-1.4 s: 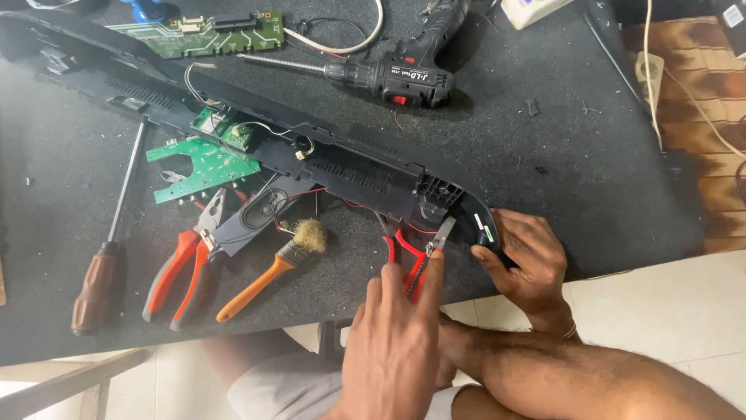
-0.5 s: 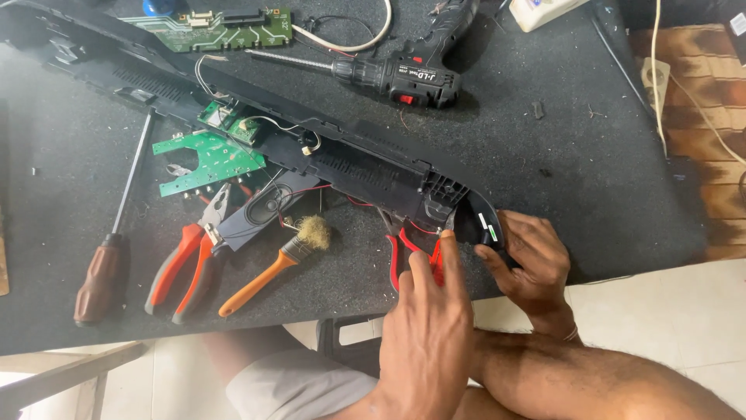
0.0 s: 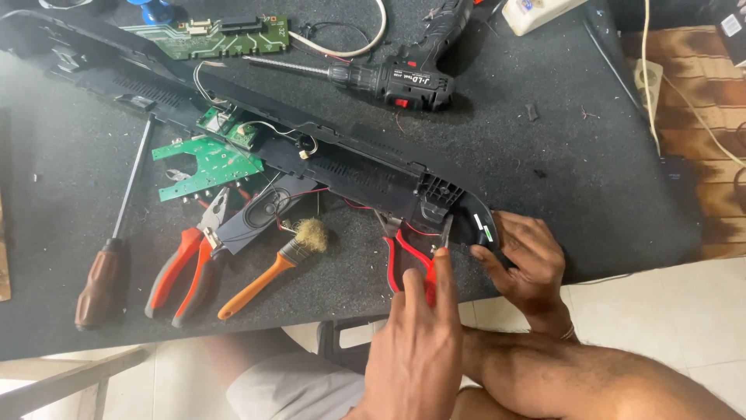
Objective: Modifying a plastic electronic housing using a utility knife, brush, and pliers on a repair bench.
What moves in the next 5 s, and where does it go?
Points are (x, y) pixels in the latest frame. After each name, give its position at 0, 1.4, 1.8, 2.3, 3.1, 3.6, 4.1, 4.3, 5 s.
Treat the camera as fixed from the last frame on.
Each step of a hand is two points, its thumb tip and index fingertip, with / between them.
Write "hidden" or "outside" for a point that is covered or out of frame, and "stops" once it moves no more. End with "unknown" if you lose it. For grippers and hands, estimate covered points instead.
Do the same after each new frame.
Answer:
left hand: (434, 315)/(436, 250) (407, 326)/(429, 263) (421, 309)/(424, 255) (418, 306)/(418, 258) (425, 311)/(415, 258) (430, 310)/(418, 257) (435, 309)/(420, 256) (435, 311)/(419, 256) (435, 316)/(419, 261)

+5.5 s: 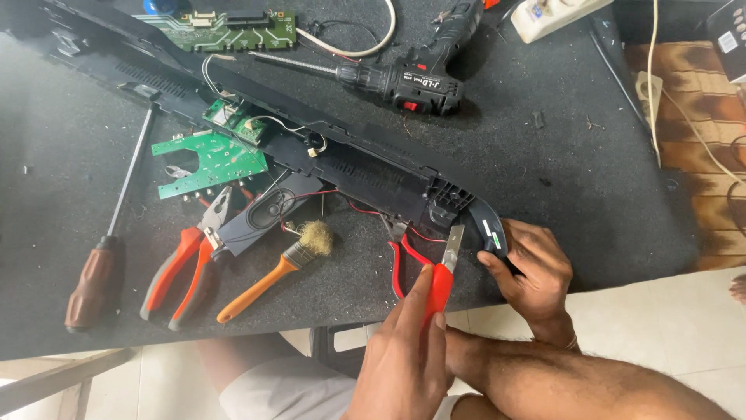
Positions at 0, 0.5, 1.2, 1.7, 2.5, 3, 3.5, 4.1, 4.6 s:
red utility knife: (439, 285) (354, 281) (336, 285) (332, 287) (358, 224) (357, 193) (363, 194) (367, 188) (390, 195)
long black plastic housing: (284, 135) (280, 128) (295, 114) (342, 98) (346, 105) (341, 127) stops
left hand: (439, 322)/(429, 268) (353, 308)/(345, 256) (330, 307)/(339, 277) (327, 307)/(340, 285) (355, 243)/(357, 210) (367, 221)/(343, 183) (369, 218)/(346, 183) (368, 219)/(353, 179) (396, 224)/(374, 184)
right hand: (484, 248)/(489, 241) (487, 248)/(492, 233) (498, 234)/(502, 229) (559, 192)/(567, 171) (443, 127)/(444, 95) (462, 116)/(439, 106) (457, 111)/(439, 108) stops

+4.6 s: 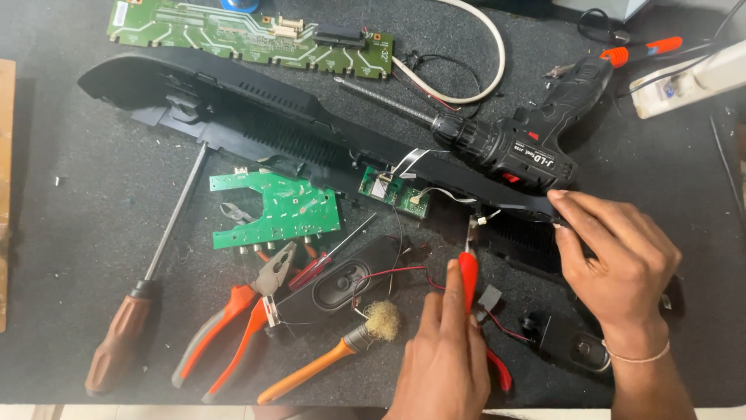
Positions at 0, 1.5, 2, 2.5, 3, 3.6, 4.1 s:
red utility knife: (467, 278) (451, 257) (457, 255) (446, 253) (449, 252) (435, 374) (434, 332)
left hand: (472, 318)/(448, 257) (458, 299)/(439, 237) (462, 303)/(447, 236) (452, 303)/(435, 237) (458, 301)/(444, 238) (431, 416)/(431, 340) (435, 375)/(435, 316)

